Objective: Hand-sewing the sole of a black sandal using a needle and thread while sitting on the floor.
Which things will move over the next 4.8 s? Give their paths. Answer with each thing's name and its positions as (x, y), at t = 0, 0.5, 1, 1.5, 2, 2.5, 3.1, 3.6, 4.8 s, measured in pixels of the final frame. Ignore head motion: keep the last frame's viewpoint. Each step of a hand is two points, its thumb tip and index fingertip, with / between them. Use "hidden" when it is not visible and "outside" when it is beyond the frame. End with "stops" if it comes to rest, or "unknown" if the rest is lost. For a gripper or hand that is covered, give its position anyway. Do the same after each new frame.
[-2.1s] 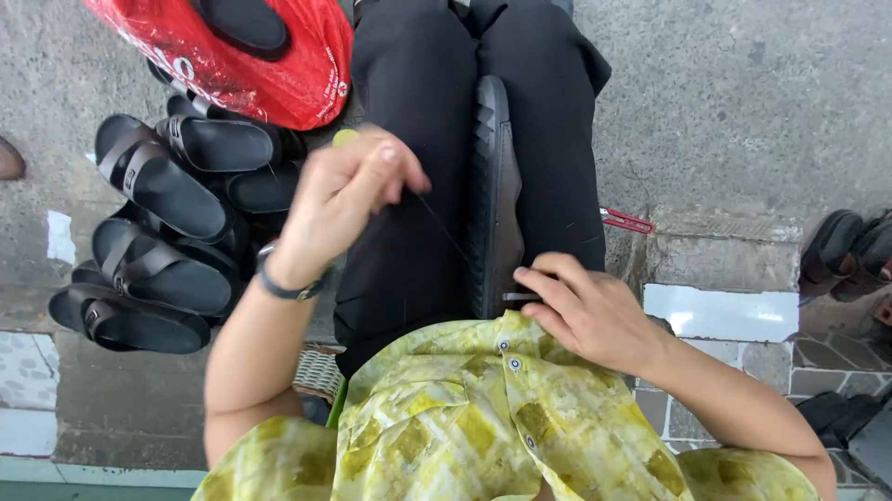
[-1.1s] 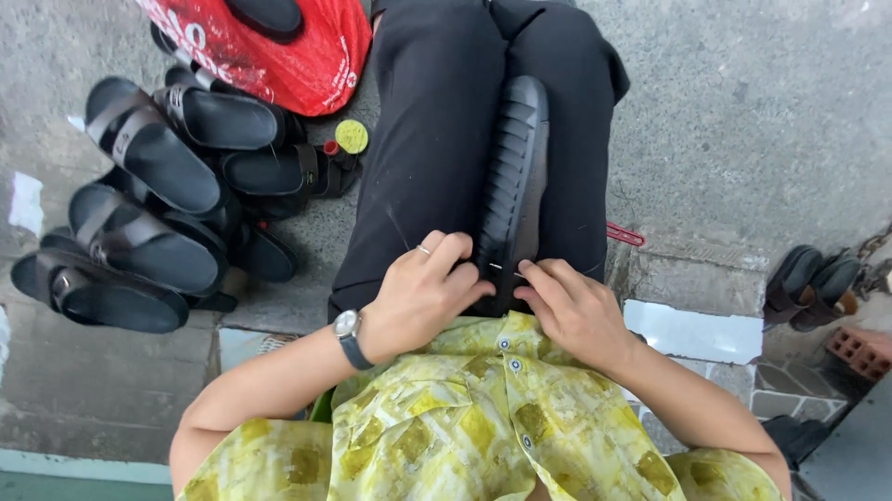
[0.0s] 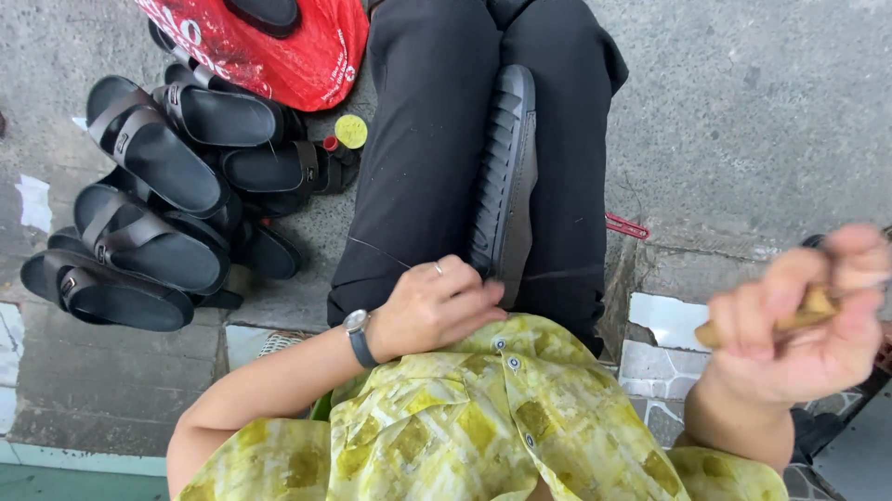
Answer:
wooden-handled sewing awl: (787, 315) (572, 316) (568, 279) (530, 268) (553, 275) (520, 275) (574, 281) (580, 325) (558, 292)
black sewing thread: (383, 253) (488, 267) (417, 196) (417, 196) (417, 196) (417, 196) (480, 262) (530, 304) (484, 226)
left hand: (506, 309)/(497, 296) (484, 207)/(490, 256) (484, 281)/(503, 210) (502, 296)/(512, 213) (497, 294)/(498, 211) (494, 300)/(488, 222) (492, 263)/(494, 246) (502, 300)/(494, 299) (466, 129)/(493, 188)
right hand: (875, 291)/(854, 230) (546, 308)/(530, 305) (554, 286)/(527, 258) (532, 272)/(517, 255) (552, 289)/(519, 262) (531, 287)/(508, 265) (564, 285)/(525, 254) (565, 318)/(552, 327) (538, 287)/(522, 280)

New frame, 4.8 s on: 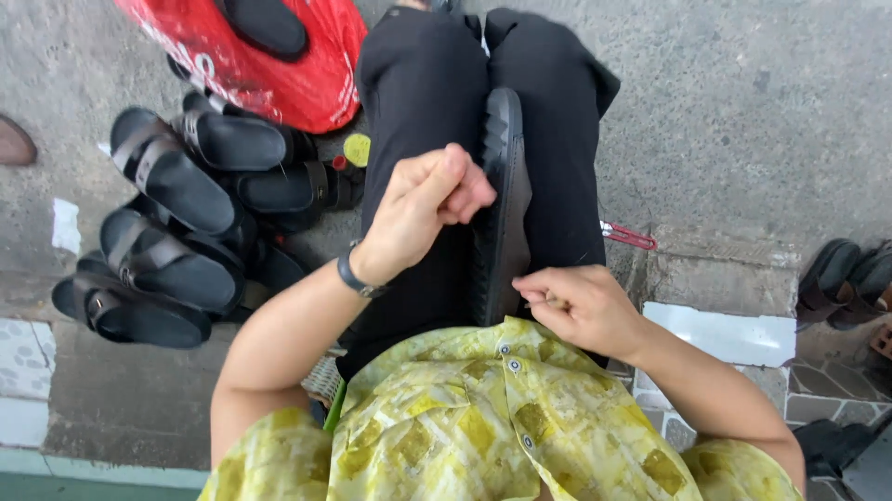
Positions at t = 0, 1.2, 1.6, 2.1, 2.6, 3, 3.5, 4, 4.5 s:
wooden-handled sewing awl: (555, 301) (528, 277) (550, 280) (519, 278) (619, 283) (531, 295) (527, 285) (534, 281) (696, 293)
black sewing thread: (477, 239) (388, 251) (388, 251) (470, 275) (537, 272) (496, 294) (488, 288) (504, 276) (556, 262)
left hand: (454, 147)/(483, 202) (487, 297)/(474, 242) (492, 299)/(492, 215) (460, 311)/(472, 310) (500, 293)/(517, 246) (499, 296)/(495, 304) (499, 296)/(490, 301) (507, 306)/(499, 276) (499, 302)/(491, 278)
right hand: (535, 296)/(519, 291) (529, 287)/(514, 262) (550, 285)/(511, 262) (518, 288)/(512, 261) (613, 292)/(567, 259) (544, 296)/(521, 293) (543, 292)/(526, 278) (544, 285)/(532, 273) (738, 265)/(697, 248)

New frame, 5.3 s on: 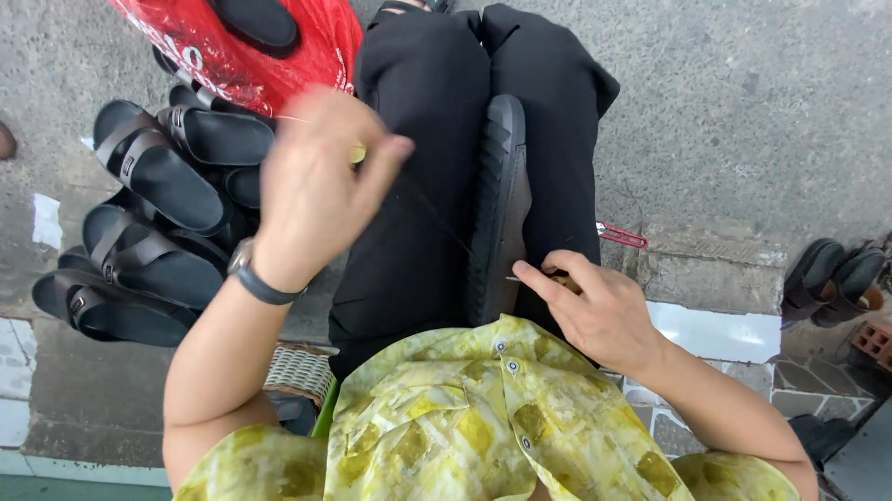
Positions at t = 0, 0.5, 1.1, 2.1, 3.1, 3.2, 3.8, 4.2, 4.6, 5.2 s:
black sandal with ridged sole: (499, 209) (505, 204) (516, 210) (487, 202) (506, 206) (509, 209) (507, 216) (507, 213) (514, 213) (519, 210)
wooden-handled sewing awl: (563, 281) (559, 280) (528, 277) (690, 294) (604, 278) (559, 298) (569, 283) (563, 274) (525, 264) (566, 280)
black sewing thread: (439, 218) (391, 192) (360, 252) (528, 290) (555, 257) (484, 270) (454, 214) (386, 192) (386, 192) (488, 258)
left hand: (397, 145)/(376, 148) (496, 288)/(497, 207) (481, 305)/(490, 305) (475, 291)/(465, 296) (497, 289)/(456, 243) (488, 280)/(470, 291) (437, 147)/(419, 147) (489, 287)/(495, 192) (499, 296)/(513, 197) (494, 282)/(488, 242)
right hand: (552, 290)/(521, 265) (556, 284)/(520, 257) (529, 285)/(527, 263) (713, 280)/(711, 271) (577, 303)/(598, 289) (540, 305)/(536, 252) (554, 293)/(531, 265) (553, 275)/(520, 247) (530, 268)/(519, 251) (553, 283)/(529, 260)

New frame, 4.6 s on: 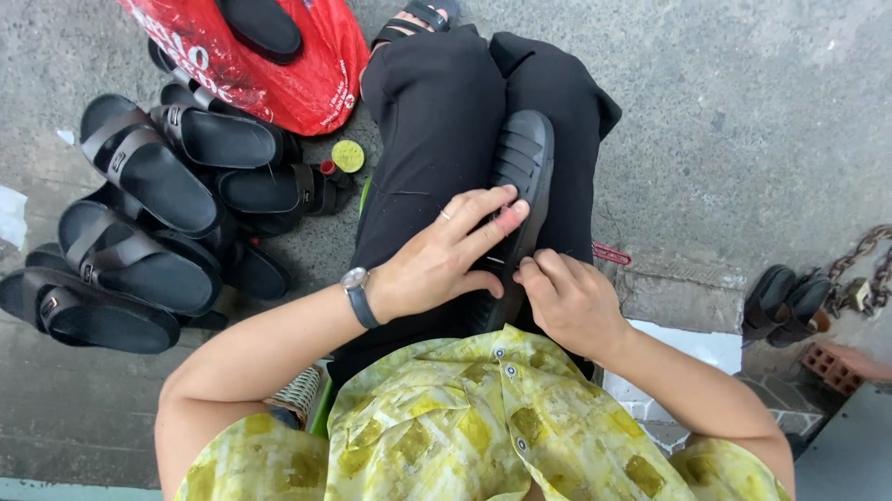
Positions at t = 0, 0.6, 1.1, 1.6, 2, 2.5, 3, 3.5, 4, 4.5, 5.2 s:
wooden-handled sewing awl: (527, 269) (568, 284) (539, 283) (560, 312) (572, 303) (573, 269) (537, 267) (577, 276) (535, 282) (579, 304) (577, 266)
black sewing thread: (407, 195) (494, 260) (422, 259) (519, 286) (499, 240) (412, 191) (412, 191) (501, 258) (407, 267) (519, 280) (477, 229)
left hand: (503, 298)/(525, 201) (497, 285)/(493, 246) (517, 290)/(519, 293) (498, 285)/(471, 288) (507, 146)/(526, 192) (502, 275)/(516, 190) (513, 285)/(512, 208) (496, 272)/(494, 256) (521, 280)/(507, 293) (505, 278)/(498, 288) (459, 206)/(492, 149)
right hand: (531, 273)/(522, 256) (554, 287)/(533, 265) (557, 291)/(545, 282) (545, 300)/(530, 290) (541, 286)/(532, 282) (567, 273)/(531, 247) (534, 269)/(535, 255) (563, 280)/(536, 254) (553, 289)/(536, 282) (558, 293)/(547, 289) (564, 271)/(538, 245)

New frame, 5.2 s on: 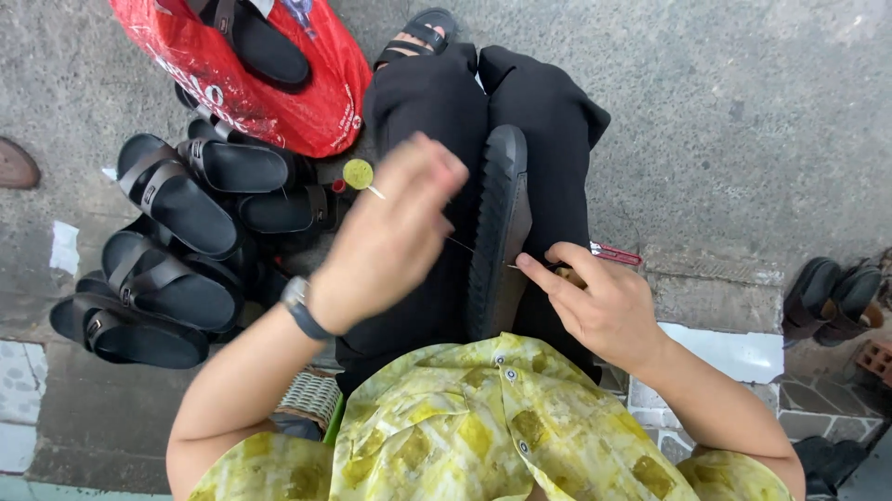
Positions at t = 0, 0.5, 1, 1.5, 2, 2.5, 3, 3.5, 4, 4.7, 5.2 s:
wooden-handled sewing awl: (566, 274) (520, 265) (525, 275) (536, 301) (622, 290) (569, 298) (569, 273) (557, 280) (534, 274) (595, 299) (691, 285)
black sewing thread: (460, 244) (383, 216) (485, 266) (399, 264) (561, 265) (496, 240) (406, 207) (406, 207) (481, 268) (526, 276) (565, 267)
left hand: (438, 224)/(459, 169) (500, 293)/(499, 208) (486, 273)/(484, 254) (509, 277)/(511, 284) (513, 290)/(488, 241) (472, 145)/(499, 195) (497, 277)/(501, 204) (503, 289)/(506, 208) (492, 313)/(465, 311) (507, 276)/(519, 274) (501, 275)/(491, 280)
right hand: (554, 280)/(524, 256) (521, 269)/(517, 255) (525, 284)/(525, 262) (560, 306)/(536, 294) (607, 292)/(608, 277) (537, 289)/(527, 289) (562, 279)/(525, 254) (556, 286)/(527, 258) (534, 285)/(538, 265) (584, 305)/(548, 288) (702, 271)/(709, 239)

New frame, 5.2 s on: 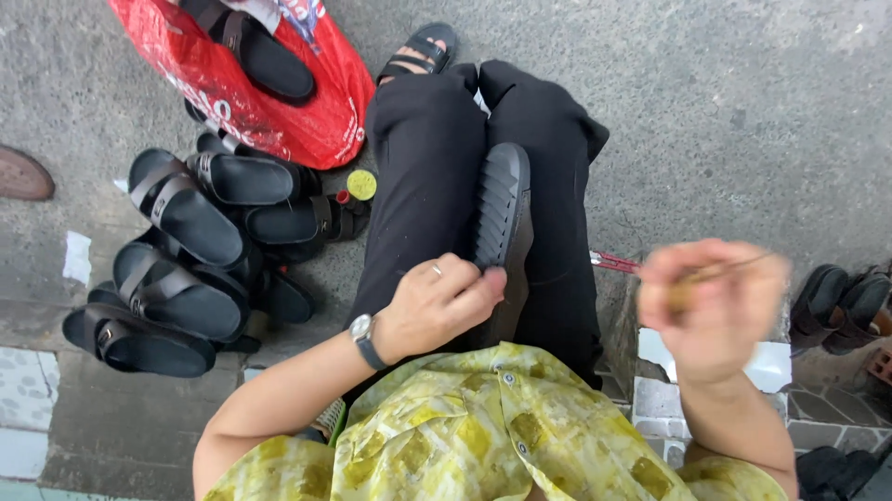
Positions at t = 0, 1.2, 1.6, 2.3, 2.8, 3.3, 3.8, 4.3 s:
black sandal with ridged sole: (503, 244) (503, 244) (507, 251) (500, 262) (507, 250) (511, 243) (514, 242) (522, 233)
wooden-handled sewing awl: (689, 289) (566, 273) (530, 274) (526, 285) (533, 276) (590, 301) (674, 282) (591, 307)
black sewing thread: (564, 271) (417, 192) (417, 192) (460, 237) (490, 268) (536, 300) (576, 251) (541, 281)
left hand: (502, 281)/(493, 285) (497, 283)/(492, 220) (507, 290)/(484, 253) (500, 308)/(497, 245) (479, 284)/(487, 276) (533, 278)/(535, 282) (523, 287)/(514, 282) (502, 255)/(524, 289)
right hand: (699, 276)/(706, 245) (558, 279)/(523, 253) (532, 281)/(529, 266) (541, 287)/(505, 273) (533, 287)/(535, 262) (583, 308)/(551, 294) (668, 290)/(644, 242) (563, 295)/(549, 293)

